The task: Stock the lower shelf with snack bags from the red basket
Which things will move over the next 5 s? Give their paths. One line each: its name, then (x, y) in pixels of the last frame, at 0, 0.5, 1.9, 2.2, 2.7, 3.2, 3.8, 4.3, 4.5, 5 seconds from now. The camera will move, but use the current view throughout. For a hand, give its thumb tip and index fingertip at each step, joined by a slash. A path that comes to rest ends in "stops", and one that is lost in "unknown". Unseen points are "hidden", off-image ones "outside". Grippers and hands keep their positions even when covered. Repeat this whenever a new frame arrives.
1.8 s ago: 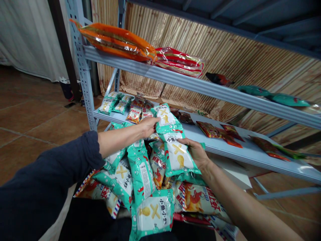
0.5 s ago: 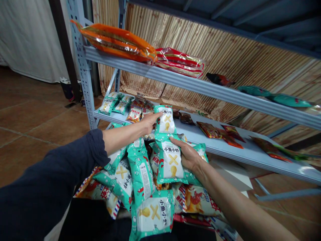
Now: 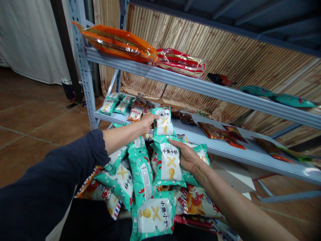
strip of teal snack bags: (167, 143) (167, 144) (165, 144) (166, 143) (166, 142) (166, 141) (166, 137) (166, 129) stops
left hand: (158, 116)/(159, 114) (159, 115)/(161, 116) (154, 112)/(157, 113) (156, 113)/(158, 116) (160, 118)/(161, 121) (160, 126)/(162, 126) (163, 124)/(163, 123) (160, 117)/(163, 115) (160, 119)/(162, 115) (158, 123)/(160, 118)
right hand: (167, 142)/(163, 141) (168, 139)/(162, 140) (167, 139)/(165, 138) (167, 138)/(165, 137) (168, 137)/(166, 136) (169, 133)/(167, 132) (170, 125)/(167, 125) (173, 144)/(173, 140) (171, 148)/(172, 143) (169, 148)/(173, 145)

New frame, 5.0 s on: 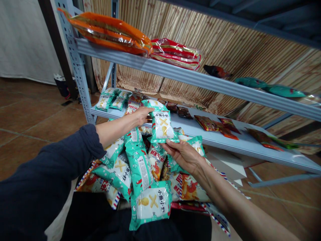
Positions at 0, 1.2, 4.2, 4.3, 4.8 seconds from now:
strip of teal snack bags: (161, 122) (155, 113) (118, 101) stops
left hand: (154, 116)/(156, 111) (151, 104)/(152, 103) (115, 103)/(114, 99) (116, 103)/(114, 100) (119, 110)/(117, 101)
right hand: (166, 141)/(169, 137) (163, 107)/(153, 112) unknown

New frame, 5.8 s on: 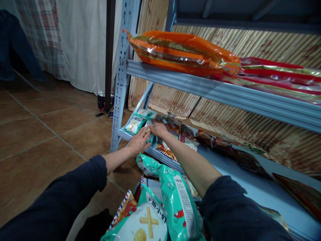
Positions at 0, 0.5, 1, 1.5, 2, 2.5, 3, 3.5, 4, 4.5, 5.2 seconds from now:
strip of teal snack bags: (178, 201) (178, 201) (178, 201) (178, 201) (178, 201) (178, 201) outside outside (223, 240) outside outside
left hand: (149, 143)/(151, 132) (148, 143)/(150, 132) (148, 144)/(151, 133) (144, 142)/(150, 136) (176, 154)/(179, 150) (183, 177)/(174, 168) (208, 182)/(207, 185) (235, 176)/(225, 175) (222, 155)/(217, 163) (224, 192)/(215, 178) (210, 177)/(208, 177)
right hand: (149, 124)/(152, 120) (148, 125)/(151, 121) (152, 123)/(153, 122) (164, 126)/(163, 124) (197, 176)/(188, 165) outside/(206, 219) outside/(223, 209) outside/(258, 217) outside/(263, 224) outside outside

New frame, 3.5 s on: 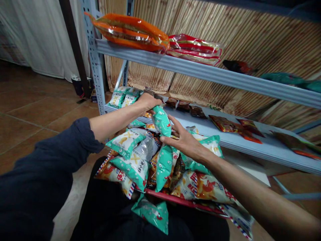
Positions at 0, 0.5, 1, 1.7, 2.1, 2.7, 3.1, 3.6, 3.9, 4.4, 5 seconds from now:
strip of teal snack bags: (164, 144) (168, 141) (174, 146) (169, 145) (171, 146) (166, 144) (167, 144) (166, 144) (167, 143) (168, 141) (168, 137)
left hand: (163, 105)/(159, 105) (160, 98)/(159, 103) (162, 115)/(160, 112) (159, 112)/(158, 112) (158, 112)/(159, 111) (158, 110)/(158, 110) (161, 108)/(161, 109) (162, 108)/(162, 110) (163, 105)/(163, 109) (161, 111)/(163, 117) (166, 119)/(167, 119)
right hand: (162, 139)/(168, 116) (172, 127)/(169, 117) (179, 130)/(173, 130) (169, 135)/(168, 132) (169, 138)/(169, 133) (172, 124)/(167, 124) (174, 109)/(173, 109) (177, 111)/(177, 110) (178, 110)/(177, 109) (179, 109)/(178, 108) (176, 106)/(177, 105)

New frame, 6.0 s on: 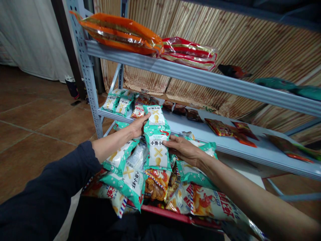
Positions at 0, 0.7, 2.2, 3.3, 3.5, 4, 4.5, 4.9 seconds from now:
strip of teal snack bags: (157, 135) (156, 130) (154, 124) (158, 127) (159, 128) (160, 129) (165, 129) (159, 127)
left hand: (152, 114)/(156, 118) (154, 120)/(157, 117) (151, 115)/(155, 114) (152, 122)/(152, 115) (151, 120)/(152, 114) (151, 119)/(151, 112) (154, 118)/(155, 120) (155, 115)/(158, 119)
right hand: (163, 142)/(159, 138) (162, 135)/(159, 132) (163, 155)/(158, 135) (160, 131)/(159, 124) (161, 134)/(160, 124) (163, 133)/(161, 125) (160, 129)/(160, 120) (150, 137)/(152, 125)

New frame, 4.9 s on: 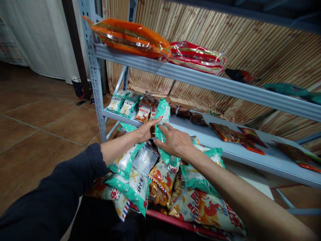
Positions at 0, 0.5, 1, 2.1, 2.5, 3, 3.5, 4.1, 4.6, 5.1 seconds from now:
strip of teal snack bags: (164, 131) (160, 130) (160, 134) (160, 135) (160, 134) (161, 133) (159, 132) (157, 130) (161, 131) (159, 129)
left hand: (160, 118)/(163, 123) (155, 118)/(161, 120) (158, 123)/(164, 123) (162, 127)/(165, 126) (160, 124)/(164, 126) (151, 137)/(155, 125) (159, 122)/(162, 122) (153, 117)/(157, 119) (157, 121)/(160, 123) (155, 122)/(159, 121)
right hand: (155, 140)/(157, 128) (168, 125)/(171, 120) (166, 121)/(166, 121) (167, 125)/(166, 125) (166, 129)/(165, 126) (166, 129)/(168, 128) (165, 130)/(163, 132) (163, 142)/(160, 132) (164, 140)/(163, 129) (164, 133)/(167, 125)

